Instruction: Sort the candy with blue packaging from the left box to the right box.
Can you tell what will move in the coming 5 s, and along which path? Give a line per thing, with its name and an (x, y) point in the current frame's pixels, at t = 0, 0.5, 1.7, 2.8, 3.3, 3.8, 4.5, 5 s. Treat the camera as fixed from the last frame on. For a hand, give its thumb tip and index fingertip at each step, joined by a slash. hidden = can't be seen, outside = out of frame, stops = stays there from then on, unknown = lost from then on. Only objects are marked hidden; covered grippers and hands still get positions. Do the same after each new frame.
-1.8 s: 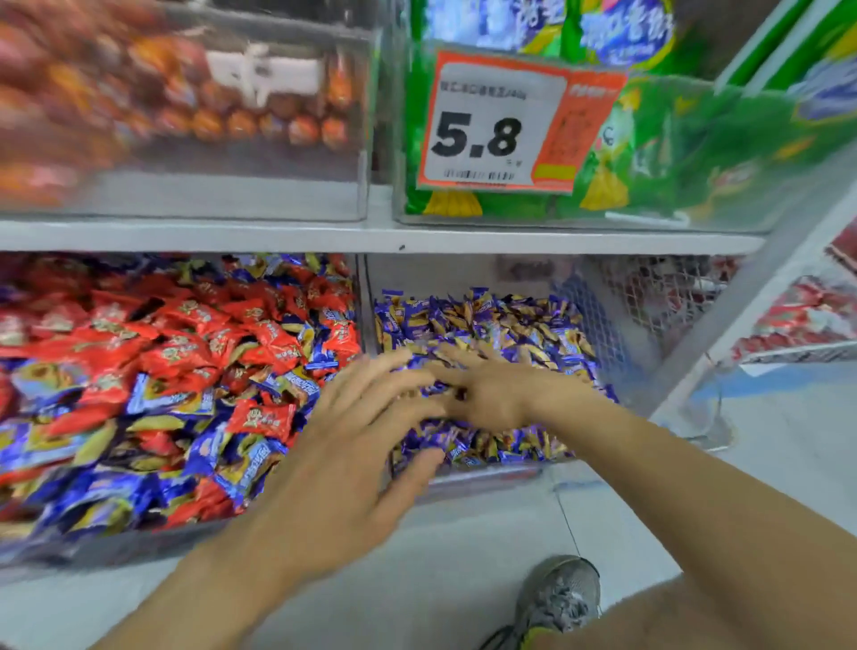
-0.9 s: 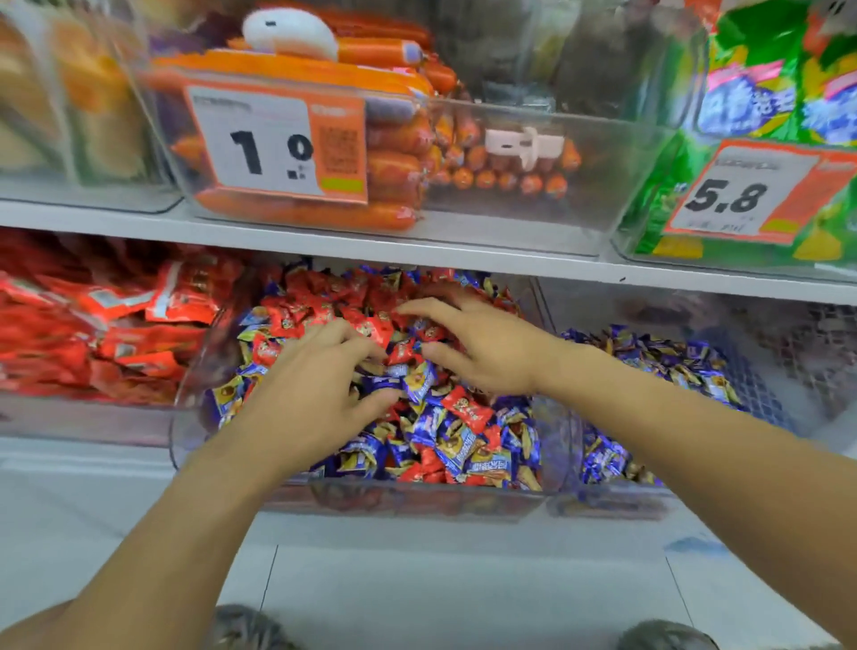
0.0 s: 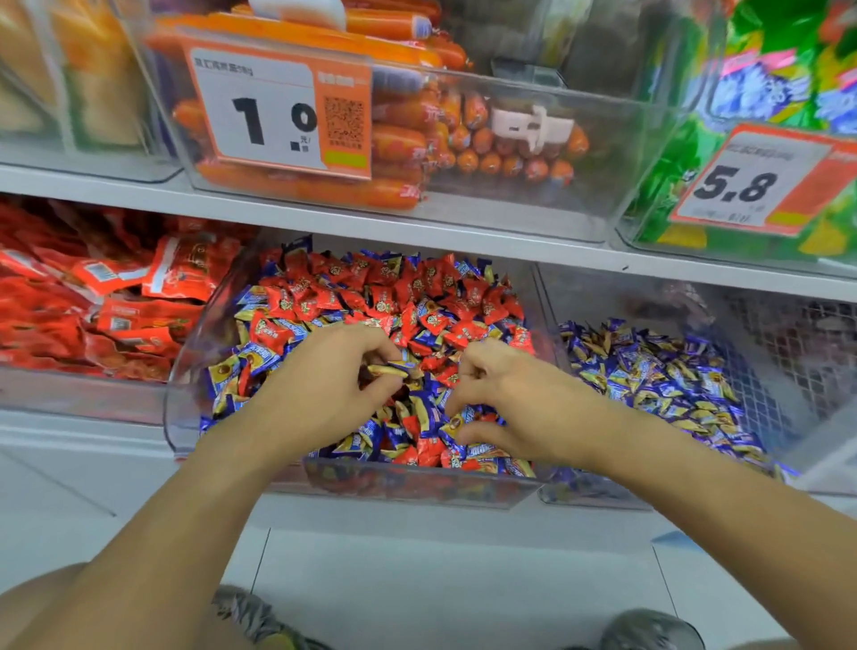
blue wrapped candies: (386, 371) (375, 346) (407, 369) (609, 316) hidden hidden hidden hidden
blue wrapped candies: hidden hidden (476, 369) (663, 350) hidden hidden hidden hidden
blue wrapped candy: hidden hidden hidden hidden hidden hidden (451, 429) (457, 386)
blue wrapped candy: hidden hidden hidden hidden hidden (513, 416) (501, 395) (507, 363)
left hand: (404, 374)/(403, 367) (388, 351)/(359, 348) (429, 385)/(420, 361) (640, 328)/(629, 327) (559, 413)/(559, 403) (470, 447)/(469, 427) (479, 449)/(469, 405) (456, 392)/(458, 378)
right hand: (449, 441)/(444, 412) (404, 428)/(417, 371) (454, 366)/(452, 372) (647, 318)/(631, 326) (677, 349)/(667, 343) (516, 449)/(492, 395) (490, 420)/(475, 394) (500, 374)/(511, 362)

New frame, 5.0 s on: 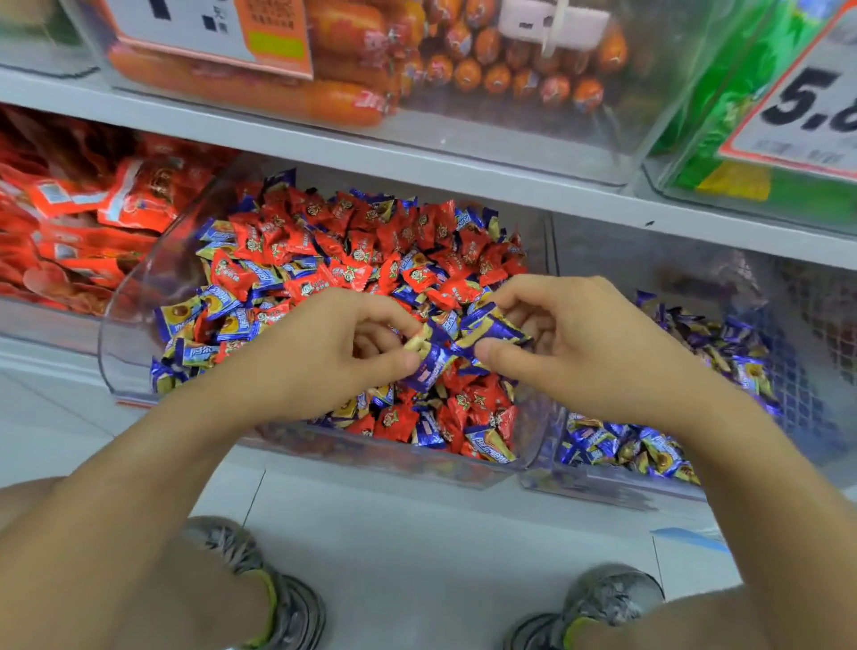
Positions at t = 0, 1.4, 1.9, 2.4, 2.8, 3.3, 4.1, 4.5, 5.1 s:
blue wrapped candy: hidden (307, 330) (320, 340) (592, 315) hidden hidden hidden hidden hidden
blue wrapped candy: hidden hidden (409, 378) (657, 312) hidden hidden hidden hidden hidden
left hand: (423, 360)/(428, 345) (328, 347)/(334, 357) (338, 354)/(348, 359) (628, 317)/(596, 325) (680, 357)/(695, 324) (341, 424)/(350, 389) (307, 368)/(335, 353) (328, 405)/(348, 349) (334, 390)/(337, 368)
right hand: (475, 345)/(491, 331) (342, 401)/(378, 375) (381, 384)/(380, 360) (618, 312)/(622, 337) (712, 332)/(701, 326) (395, 410)/(383, 380) (330, 423)/(337, 375) (365, 371)/(344, 348) (409, 349)/(400, 333)

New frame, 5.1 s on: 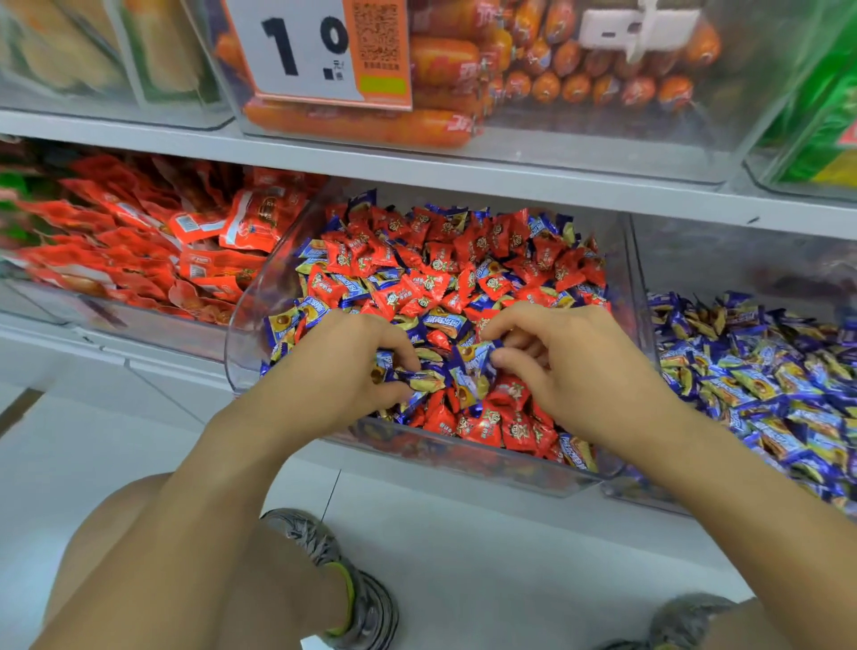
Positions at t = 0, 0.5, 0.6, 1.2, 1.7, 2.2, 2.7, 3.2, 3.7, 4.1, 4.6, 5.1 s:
blue wrapped candies: (392, 367) (426, 330) (431, 329) (487, 337) (699, 317) hidden hidden hidden hidden hidden hidden hidden
blue wrapped candy: (481, 357) (489, 345) (499, 347) (545, 300) (783, 297) hidden hidden hidden hidden hidden hidden hidden
blue wrapped candies: hidden hidden hidden hidden hidden hidden hidden hidden hidden (384, 325) (340, 296) (360, 312)
left hand: (418, 392)/(420, 371) (427, 331)/(417, 328) (427, 328)/(415, 325) (490, 327)/(479, 328) (745, 314)/(732, 305) (738, 364)/(753, 321) (411, 410)/(407, 350) (383, 380)/(383, 318) (422, 392)/(428, 349) (386, 332)/(379, 337) (349, 310)/(341, 318) (364, 315)/(351, 320)
right hand: (490, 354)/(481, 338) (498, 340)/(494, 326) (503, 345)/(498, 331) (549, 309)/(540, 280) (772, 310)/(754, 296) outside (458, 406)/(439, 348) (433, 371)/(420, 322) (435, 354)/(421, 335) (432, 335)/(419, 308) (384, 388)/(373, 317) (418, 358)/(402, 349)

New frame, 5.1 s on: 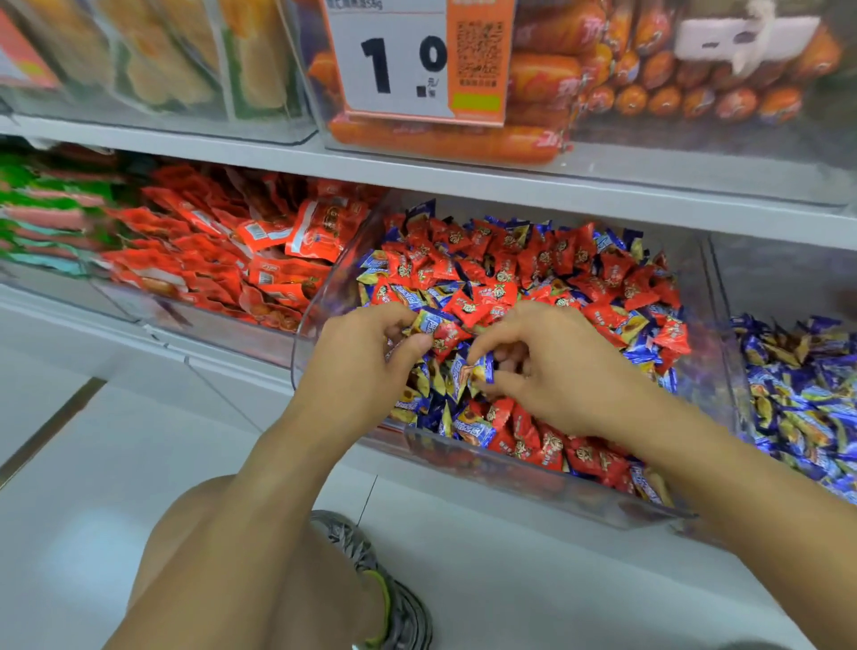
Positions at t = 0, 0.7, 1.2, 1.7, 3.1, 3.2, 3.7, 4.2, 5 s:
blue wrapped candies: (424, 326) (395, 296) (388, 362) hidden (383, 315) (398, 318) outside hidden hidden
blue wrapped candies: (473, 370) (498, 355) hidden hidden (477, 328) (522, 321) outside hidden hidden
left hand: (428, 329)/(414, 333) (405, 307)/(383, 345) (416, 369)/(389, 383) (451, 375)/(433, 370) (404, 311)/(404, 329) (421, 315)/(412, 339) outside/(826, 379) outside (443, 406)/(428, 356)
right hand: (480, 374)/(465, 365) (487, 356)/(476, 361) (428, 393)/(438, 349) (443, 375)/(441, 354) (475, 338)/(454, 319) (509, 326)/(498, 338) outside outside (453, 413)/(449, 337)

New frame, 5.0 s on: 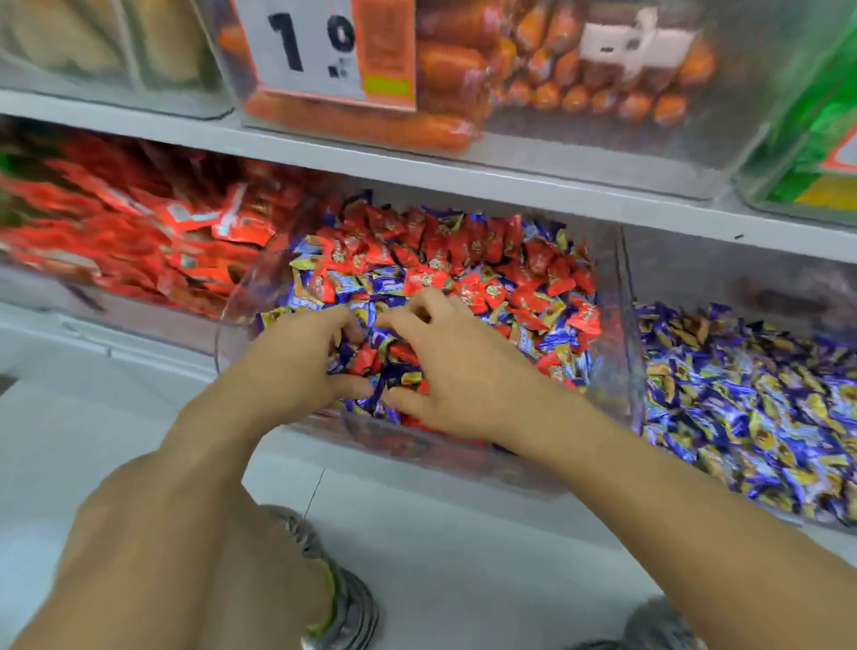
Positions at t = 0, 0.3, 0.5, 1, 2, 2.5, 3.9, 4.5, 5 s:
blue wrapped candies: hidden hidden hidden hidden hidden (316, 298) (653, 299) (559, 255) hidden
blue wrapped candies: hidden hidden hidden hidden (409, 306) (372, 364) (724, 334) (652, 312) outside
left hand: (375, 389)/(361, 341) (334, 380)/(336, 318) (341, 357)/(328, 288) (349, 341)/(347, 279) (361, 338)/(367, 303) (345, 292)/(345, 309) (665, 280)/(642, 313) (545, 236)/(545, 269) (835, 325)/(770, 344)
right hand: (382, 395)/(380, 321) (354, 360)/(362, 330) (392, 350)/(403, 346) (353, 351)/(345, 271) (416, 303)/(399, 293) (344, 373)/(368, 332) (716, 312)/(716, 303) (623, 302)/(621, 289) (783, 348)/(781, 326)

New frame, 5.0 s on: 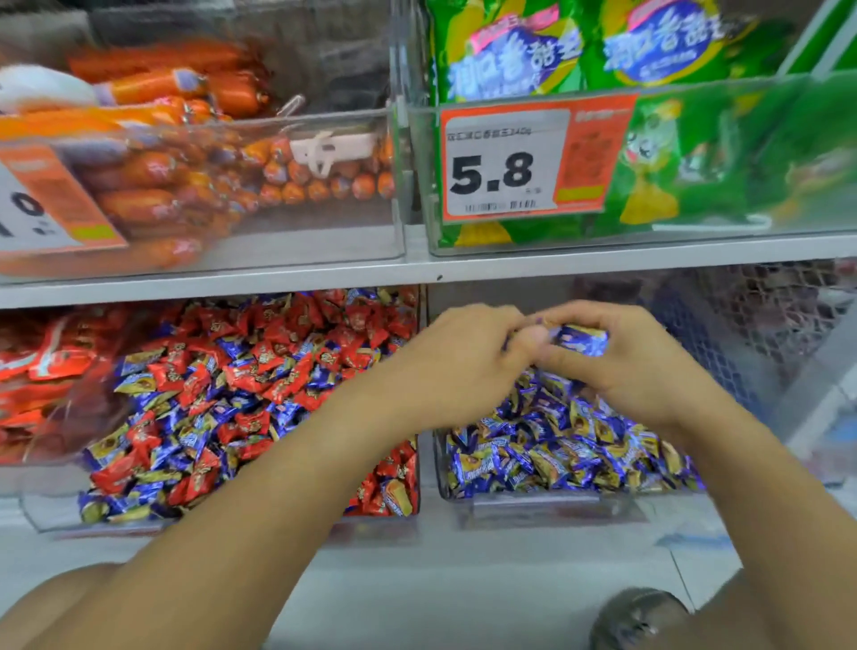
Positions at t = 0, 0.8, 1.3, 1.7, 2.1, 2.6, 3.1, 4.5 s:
blue wrapped candies: hidden hidden hidden hidden (210, 409) (179, 426) hidden hidden
red wrapped candy: hidden hidden hidden hidden hidden hidden (331, 389) (327, 351)
left hand: (542, 326)/(524, 350) (353, 444)/(351, 417) (339, 429)/(329, 376) (322, 435)/(326, 386) (235, 407)/(244, 404) (198, 389)/(143, 440) (271, 465)/(275, 397) (202, 385)/(199, 423)
right hand: (526, 351)/(524, 333) (348, 418)/(333, 387) (350, 454)/(318, 377) (370, 412)/(344, 395) (285, 438)/(282, 395) (273, 458)/(275, 398) (315, 406)/(338, 389) (313, 366)/(338, 350)

